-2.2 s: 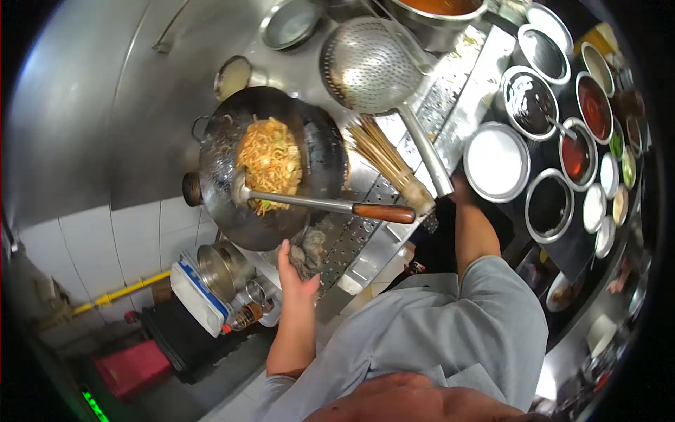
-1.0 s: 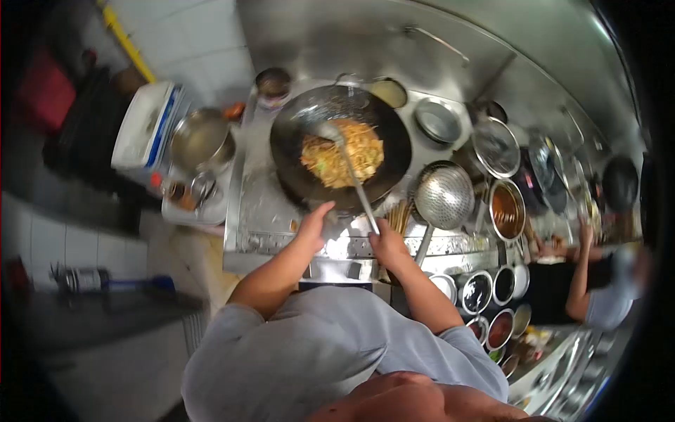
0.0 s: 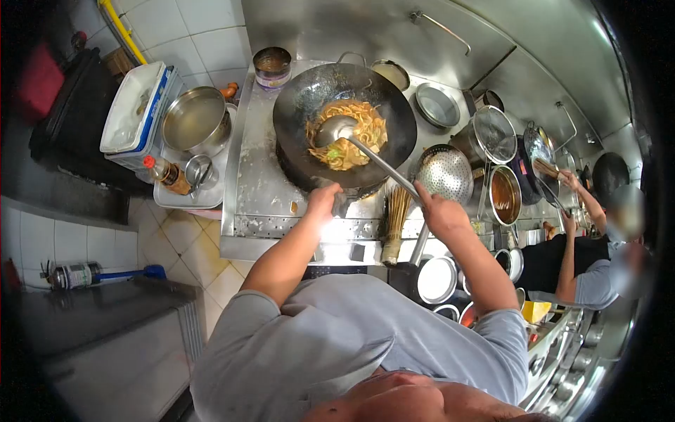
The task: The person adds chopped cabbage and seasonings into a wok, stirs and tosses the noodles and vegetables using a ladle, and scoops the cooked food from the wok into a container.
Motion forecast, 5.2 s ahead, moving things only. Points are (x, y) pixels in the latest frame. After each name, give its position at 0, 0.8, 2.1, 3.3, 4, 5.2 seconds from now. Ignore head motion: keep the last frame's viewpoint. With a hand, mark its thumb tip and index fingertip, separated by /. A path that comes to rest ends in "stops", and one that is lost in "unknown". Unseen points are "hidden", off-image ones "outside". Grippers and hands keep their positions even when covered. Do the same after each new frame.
black wok with noodles: (344, 129) (338, 143) (347, 126) stops
long steel ladle with wooden grip: (380, 161) (391, 191) (372, 139) (393, 164) (420, 176) (423, 173)
grey cloth rag: (341, 203) (330, 222) (339, 201) stops
left hand: (339, 187)/(339, 189) (331, 208)/(333, 210) (332, 185)/(338, 185) (340, 180)/(341, 184) (340, 186)/(341, 187) (340, 178)/(344, 182)
right hand: (426, 214)/(420, 186) (423, 257)/(425, 229) (391, 185)/(395, 161) (423, 217)/(421, 190) (421, 234)/(429, 219) (419, 234)/(425, 217)

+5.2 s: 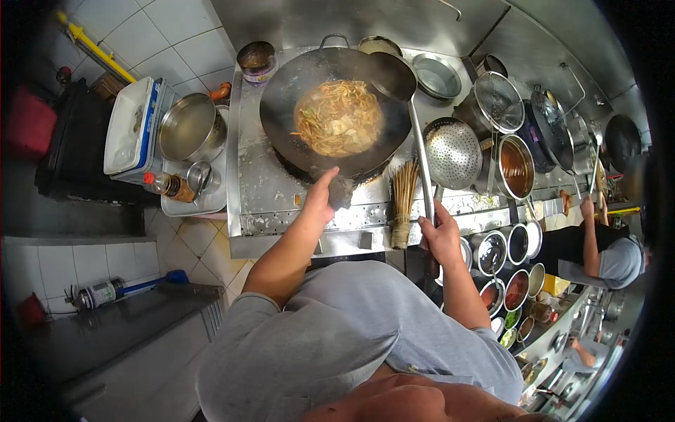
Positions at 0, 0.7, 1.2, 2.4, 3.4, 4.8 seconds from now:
black wok with noodles: (336, 114) (336, 113) (337, 112) (327, 156) (335, 111) (333, 111)
long steel ladle with wooden grip: (422, 153) (420, 156) (417, 161) (385, 182) (379, 157) (299, 209)
grey cloth rag: (341, 192) (340, 191) (341, 192) (328, 259) (327, 199) (323, 312)
left hand: (334, 168)/(340, 171) (325, 166)/(339, 166) (340, 175)/(341, 176) (327, 236)/(328, 233) (327, 181)/(331, 184) (327, 321)/(323, 313)
right hand: (421, 220)/(428, 200) (420, 226)/(423, 207) (414, 238)/(418, 218) (427, 253)/(424, 218) (393, 236)/(401, 212) (512, 312)/(510, 312)

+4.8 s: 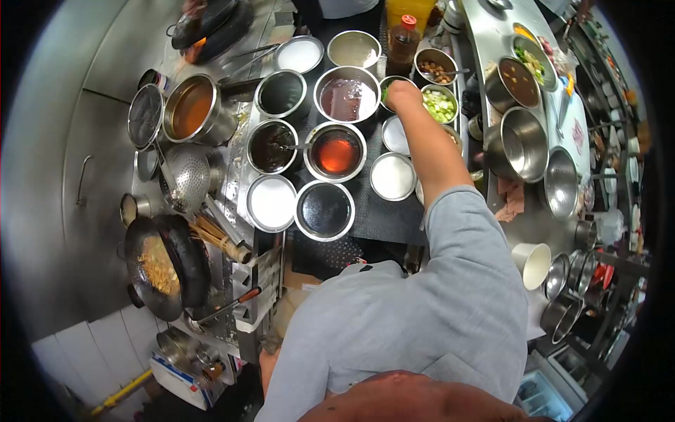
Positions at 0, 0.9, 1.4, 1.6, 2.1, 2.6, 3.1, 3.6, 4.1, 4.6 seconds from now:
black wok with noodles: (155, 267) (155, 267) (155, 267) (155, 267) (155, 267) (155, 267) (155, 267) (159, 269) (160, 265) (171, 280)
long steel ladle with wooden grip: (218, 310) (218, 310) (218, 310) (218, 310) (218, 310) (216, 311) (175, 312) (163, 265) (153, 266) (171, 273)
grey cloth rag: (271, 344) (280, 350) (294, 371) (308, 375) (282, 367) (227, 368) (216, 350) (188, 304) (199, 294) (220, 312)
handful of chopped green scallions: (388, 96) (357, 68) (119, 235) (115, 240) (154, 267) (154, 267) (154, 267) hidden hidden hidden
left hand: (280, 345)/(277, 342) (283, 345)/(275, 342) (293, 366)/(291, 365) (305, 370)/(305, 370) (280, 364)/(279, 363) (223, 370)/(223, 362) (208, 352)/(210, 343) (176, 310)/(179, 296) (187, 295)/(188, 289) (208, 312)/(208, 309)
right hand: (391, 96)/(395, 95) (318, 85)/(321, 86) (111, 276)/(110, 265) (107, 274)/(105, 269) (102, 276)/(98, 262) (236, 305)/(230, 300) (205, 324)/(197, 312) (171, 267)/(161, 260) (165, 259)/(150, 254) (195, 268)/(181, 265)

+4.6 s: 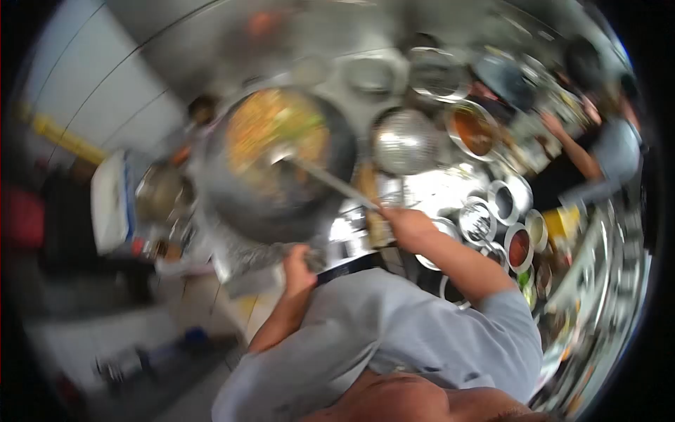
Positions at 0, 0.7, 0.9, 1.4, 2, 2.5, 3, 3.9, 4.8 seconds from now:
black wok with noodles: (278, 164) (287, 155) (285, 144) (282, 141) (280, 148) (278, 171) (283, 140) (282, 141) (284, 164)
long steel ladle with wooden grip: (330, 180) (338, 178) (341, 157) (296, 143) (361, 201) (330, 181) (354, 172) (305, 153) (328, 185)
grey cloth rag: (312, 257) (302, 243) (303, 216) (298, 213) (297, 226) (308, 270) (299, 213) (300, 214) (300, 249)
left hand: (301, 243)/(302, 240) (298, 236)/(299, 230) (291, 204)/(294, 206) (280, 197)/(288, 194) (291, 208)/(293, 206) (300, 252)/(303, 249) (291, 201)/(290, 204) (289, 199)/(293, 200) (298, 242)/(300, 246)
right hand: (398, 229)/(379, 204) (401, 241)/(391, 211) (391, 230)/(388, 199) (348, 177)/(332, 153) (448, 241)/(417, 214) (396, 239)/(384, 217) (436, 204)/(411, 180) (384, 161)/(350, 149) (405, 241)/(391, 210)

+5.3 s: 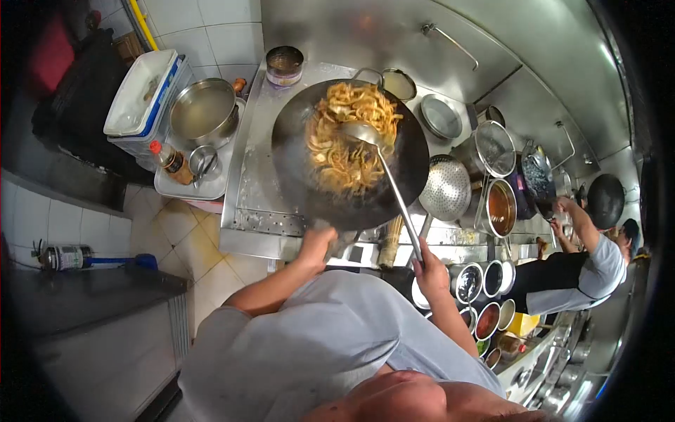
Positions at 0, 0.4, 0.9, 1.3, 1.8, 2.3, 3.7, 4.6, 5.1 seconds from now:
black wok with noodles: (350, 154) (351, 130) (354, 129) (355, 132) (344, 156) (364, 135) (372, 133) (361, 129) (361, 131)
long steel ladle with wooden grip: (392, 184) (412, 146) (383, 154) (411, 193) (385, 183) (388, 187) (397, 190) (388, 150) (416, 184)
grey cloth rag: (336, 241) (338, 201) (341, 201) (338, 204) (326, 251) (338, 203) stops
left hand: (334, 231)/(335, 236) (339, 187)/(336, 190) (340, 184)/(339, 187) (341, 192)/(339, 193) (329, 233)/(332, 230) (338, 188)/(339, 187) (336, 176)/(346, 179) (349, 183)/(347, 183) (342, 179)/(346, 182)
right hand: (417, 262)/(423, 238) (413, 207)/(422, 189) (435, 201)/(425, 180) (457, 259)/(458, 233) (414, 256)/(421, 235) (396, 253)/(402, 242) (397, 255)/(402, 248) (425, 189)/(415, 165) (458, 244)/(450, 216)

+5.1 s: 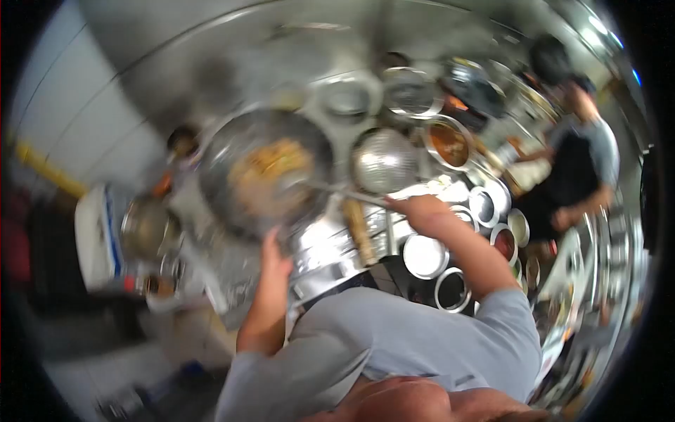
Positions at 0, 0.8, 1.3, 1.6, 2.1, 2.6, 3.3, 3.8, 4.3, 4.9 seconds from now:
black wok with noodles: (267, 173) (274, 166) (270, 173) (268, 188) (267, 190) (275, 166) (279, 165) (279, 171) (267, 189) (274, 193)
long steel ladle with wooden grip: (337, 191) (313, 147) (317, 191) (337, 216) (337, 215) (342, 189) (314, 142) (321, 185) (328, 210) (319, 203)
grey cloth rag: (288, 244) (290, 235) (298, 240) (301, 256) (299, 258) (290, 237) (291, 236) (297, 240) (306, 256) (310, 267)
left hand: (277, 226)/(284, 224) (273, 226)/(284, 220) (284, 228)/(288, 225) (293, 245)/(295, 245) (290, 252)/(290, 251) (280, 223)/(282, 221) (277, 220)/(285, 219) (289, 223)/(297, 218) (297, 249)/(298, 249) (298, 258)/(300, 256)
right hand: (413, 218)/(389, 196) (342, 196)/(339, 180) (390, 210)/(371, 191) (413, 243)/(389, 218) (402, 261)/(389, 237) (375, 253)/(378, 245) (342, 177)/(339, 172) (373, 190)/(368, 186) (394, 240)/(378, 216) (389, 239)/(374, 216)

